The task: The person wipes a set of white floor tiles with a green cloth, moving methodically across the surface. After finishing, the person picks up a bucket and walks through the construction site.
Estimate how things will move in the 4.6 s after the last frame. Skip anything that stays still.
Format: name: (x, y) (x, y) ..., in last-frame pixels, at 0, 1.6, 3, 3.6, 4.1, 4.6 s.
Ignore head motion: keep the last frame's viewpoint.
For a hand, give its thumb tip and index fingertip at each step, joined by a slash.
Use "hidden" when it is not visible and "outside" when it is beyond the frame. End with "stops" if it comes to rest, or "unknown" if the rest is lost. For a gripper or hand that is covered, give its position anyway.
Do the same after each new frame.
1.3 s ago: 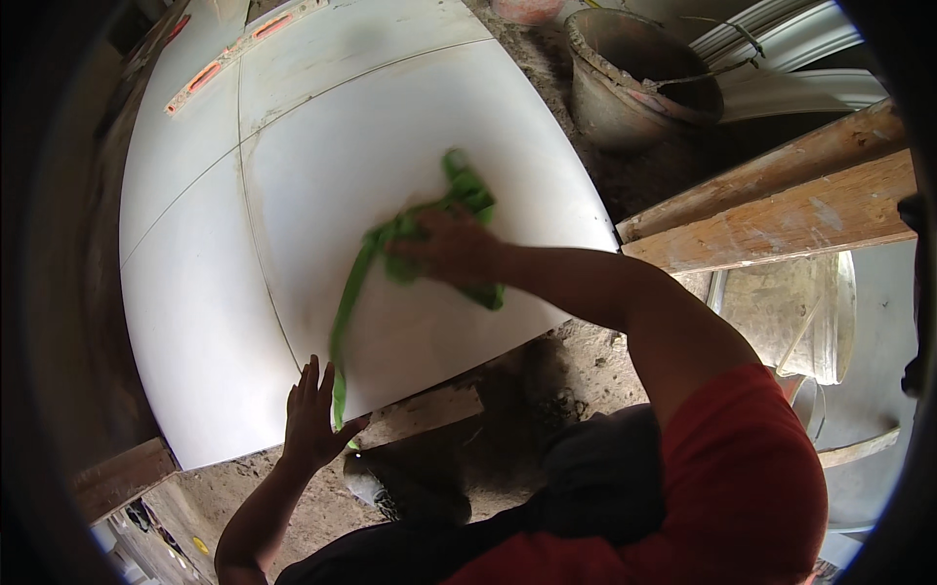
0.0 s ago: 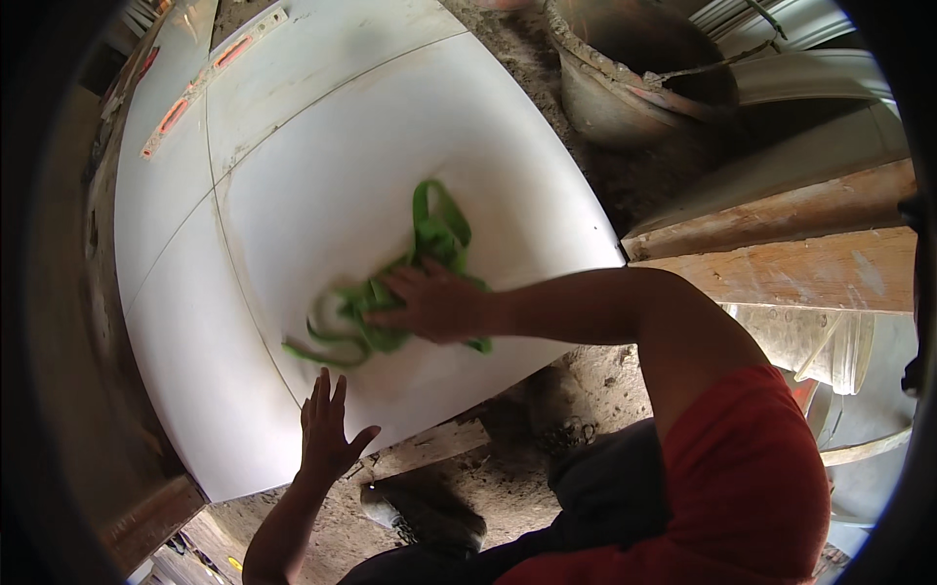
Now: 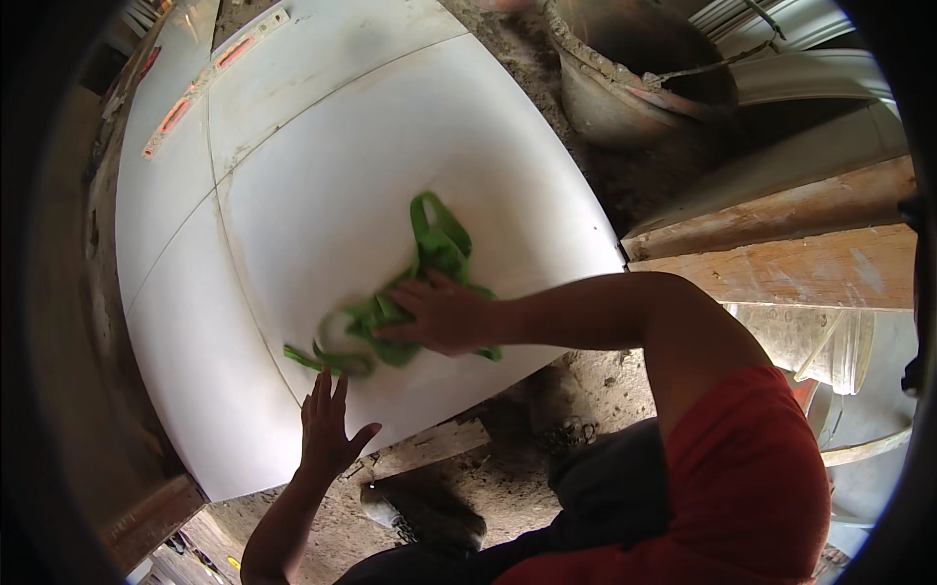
green cloth: (414, 295) (324, 380) (210, 396) (212, 391) (214, 401) (214, 401)
cement-crusted brown bucket with wire handle: (638, 73) (638, 73) (644, 69) (646, 75) (651, 11) (274, 423)
left hand: (379, 432)/(341, 377) (314, 486)/(215, 400) (205, 409)/(196, 412) (225, 434)/(215, 437) outside outside
right hand: (418, 324)/(376, 315) (397, 384)/(369, 334) (677, 73)/(656, 83) (707, 8)/(685, 17) outside unknown

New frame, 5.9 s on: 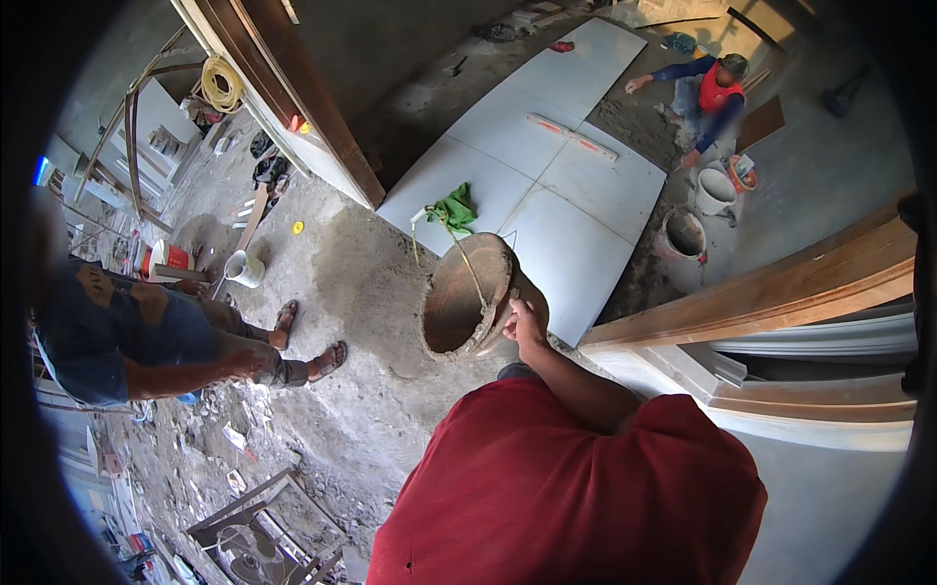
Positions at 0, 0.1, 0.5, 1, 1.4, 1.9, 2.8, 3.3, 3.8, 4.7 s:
cement-crusted brown bucket with wire handle: (477, 298) (466, 298) (469, 302) (520, 292) (525, 282) (477, 289) (321, 534) (260, 536) (199, 517) (159, 489)
left hand: (405, 487)/(411, 488) (406, 479)/(410, 479) (412, 457)/(410, 453) (455, 488)/(395, 399) outside outside (373, 575)/(386, 547) outside/(308, 560) (216, 579)/(210, 554) (159, 525)/(163, 511)
right hand: (510, 295)/(510, 305) (502, 292)/(501, 302) (485, 288)/(485, 297) (546, 273)/(547, 285) (554, 264)/(555, 281) (511, 266)/(514, 278) (308, 492)/(318, 496) (228, 484)/(240, 498) (184, 450)/(200, 472) (231, 389)/(239, 391)

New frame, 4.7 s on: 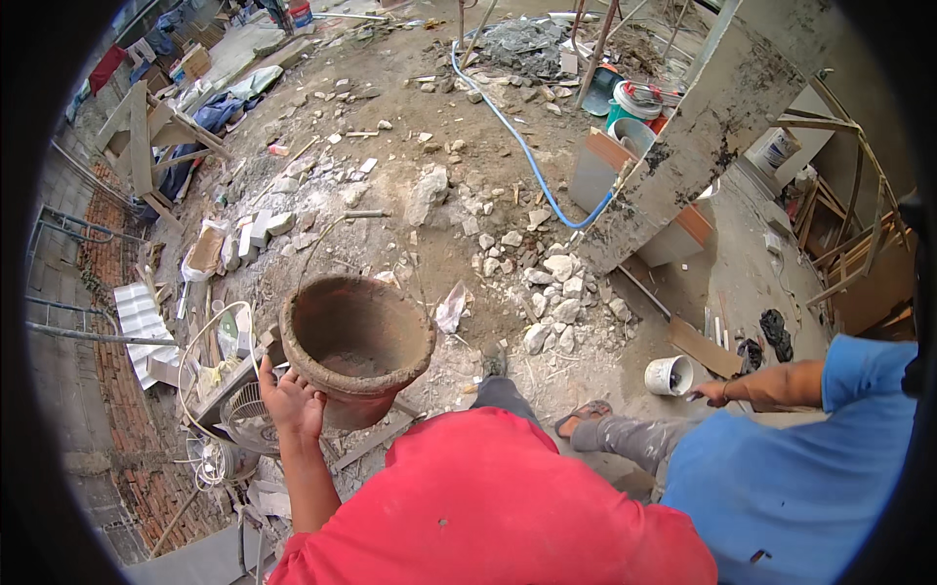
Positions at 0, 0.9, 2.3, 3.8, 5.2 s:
cement-crusted brown bucket with wire handle: (356, 348) (384, 219) hidden hidden hidden
left hand: (260, 356)/(304, 353) (343, 248)/(351, 251) (380, 142)/(391, 144) (337, 19)/(343, 22) outside
right hand: (551, 448)/(547, 458) (579, 256)/(577, 259) (502, 64)/(503, 68) (433, 16)/(433, 18) outside

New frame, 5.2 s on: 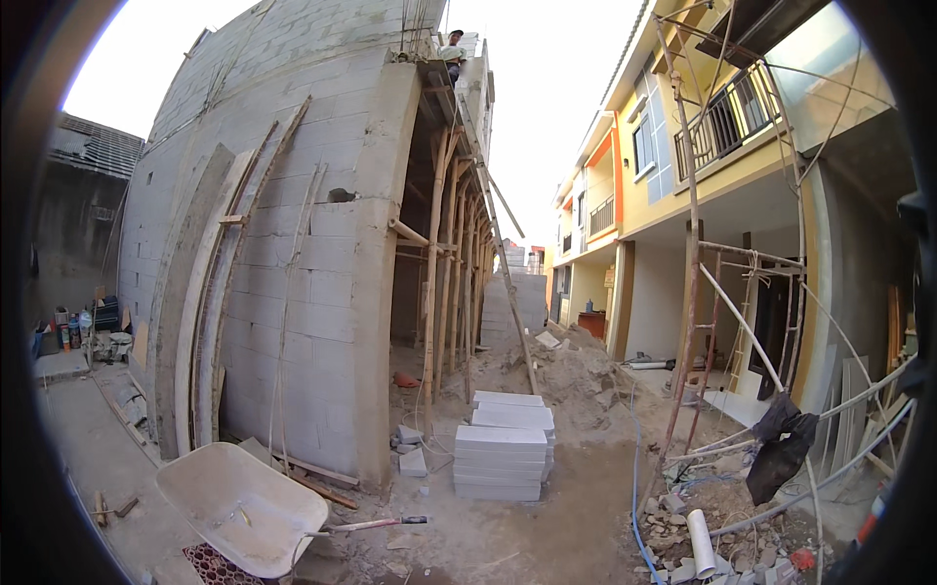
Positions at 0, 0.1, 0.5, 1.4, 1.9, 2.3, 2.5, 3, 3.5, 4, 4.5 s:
cement-crusted brown bucket with wire handle: hidden hidden hidden (540, 472) (520, 424) (540, 392) (551, 375) (556, 360) (538, 362) (548, 361) (548, 361)
left hand: outside outside (354, 539)/(364, 546) (430, 510)/(437, 516) (466, 471)/(474, 480) (492, 412)/(497, 421) (500, 401)/(504, 415) (513, 385)/(517, 398) (506, 401)/(516, 405) (499, 409)/(502, 416) (518, 428)/(516, 440)
right hand: outside outside (594, 580)/(594, 583) (645, 558)/(640, 562) (618, 559)/(613, 565) (613, 549)/(607, 554) (618, 527)/(613, 531) (643, 463)/(642, 467) (621, 437)/(620, 441) (618, 442)/(618, 447) (606, 408)/(606, 413)

